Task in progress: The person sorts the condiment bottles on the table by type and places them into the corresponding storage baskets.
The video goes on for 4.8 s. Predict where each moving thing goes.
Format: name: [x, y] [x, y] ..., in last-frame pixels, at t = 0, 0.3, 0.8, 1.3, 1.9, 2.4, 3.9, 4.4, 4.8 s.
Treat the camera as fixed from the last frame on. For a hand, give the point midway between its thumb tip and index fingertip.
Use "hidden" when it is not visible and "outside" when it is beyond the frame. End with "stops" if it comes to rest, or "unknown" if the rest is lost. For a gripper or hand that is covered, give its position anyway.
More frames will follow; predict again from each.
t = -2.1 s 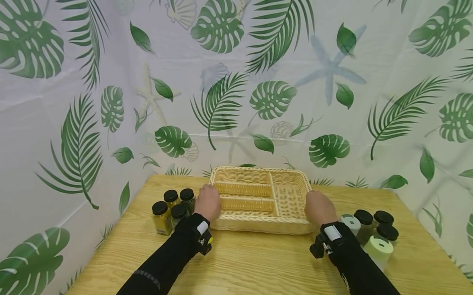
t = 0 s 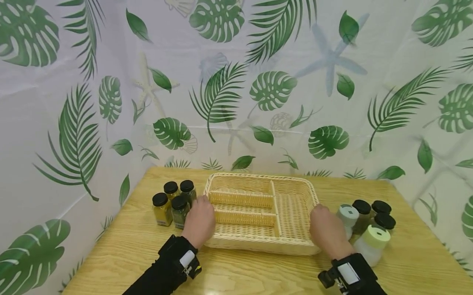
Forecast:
black-lidded jar of brown spice: [359, 216] [359, 216] [359, 216] [359, 216] [359, 216] [359, 216] [355, 208] [349, 187] [329, 178]
right hand: [318, 212] [318, 213] [318, 214] [318, 217] [316, 210] [352, 190] [353, 197] [348, 178] [328, 169]

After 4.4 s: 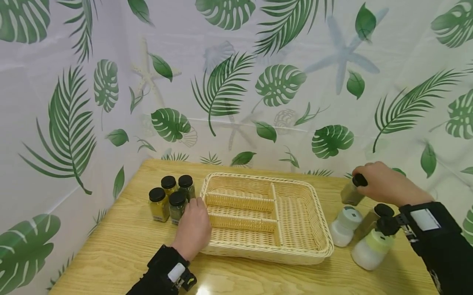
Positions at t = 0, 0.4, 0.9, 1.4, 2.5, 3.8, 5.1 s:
black-lidded jar of brown spice: [354, 189] [334, 180] [297, 176] [266, 178] [231, 182] [215, 183] [215, 183]
right hand: [353, 180] [334, 170] [300, 167] [270, 168] [236, 174] [220, 178] [248, 175]

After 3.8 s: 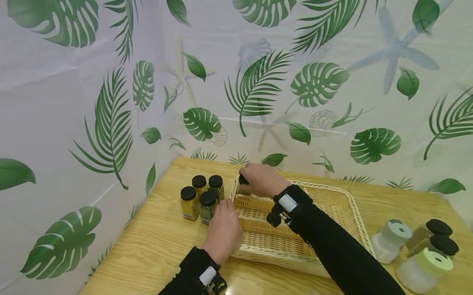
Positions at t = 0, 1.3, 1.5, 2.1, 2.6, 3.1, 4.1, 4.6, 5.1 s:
right hand: [249, 181] [279, 179] [296, 181] [352, 187] [390, 199] [412, 206] [422, 219] unknown

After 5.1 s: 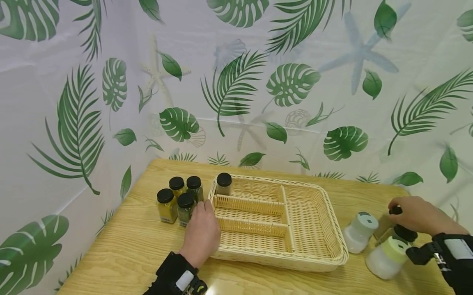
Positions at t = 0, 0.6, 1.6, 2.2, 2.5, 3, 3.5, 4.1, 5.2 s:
black-lidded jar of tan spice: [388, 222] [386, 210] [349, 189] [313, 184] [294, 184] [270, 183] [259, 184] [252, 186] [249, 189]
right hand: [383, 208] [381, 198] [346, 177] [313, 174] [297, 173] [274, 175] [263, 177] [257, 182] [255, 184]

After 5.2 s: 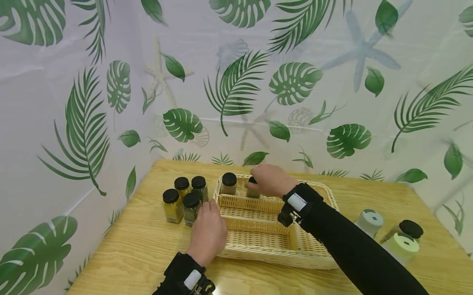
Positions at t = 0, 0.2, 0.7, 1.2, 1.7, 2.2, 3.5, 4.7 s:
black-lidded jar of olive-brown spice: [405, 232] [405, 232] [405, 232] [405, 232] [405, 232] [405, 232] [401, 230] [392, 207]
right hand: [259, 183] [262, 182] [285, 178] [321, 183] [362, 193] [386, 204] [393, 219] [382, 196]

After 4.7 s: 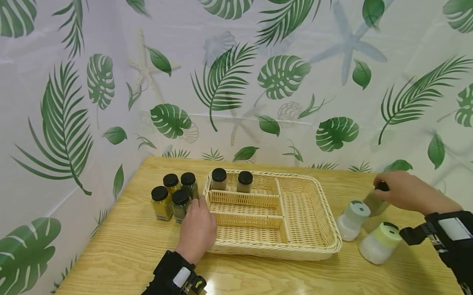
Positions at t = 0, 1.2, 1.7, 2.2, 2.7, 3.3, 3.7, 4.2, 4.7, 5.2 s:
black-lidded jar of olive-brown spice: [377, 199] [323, 176] [294, 175] [276, 176] [269, 181] stops
right hand: [369, 188] [319, 166] [292, 166] [276, 166] [268, 173] [267, 179] [268, 180] [268, 178] [290, 177] [320, 186]

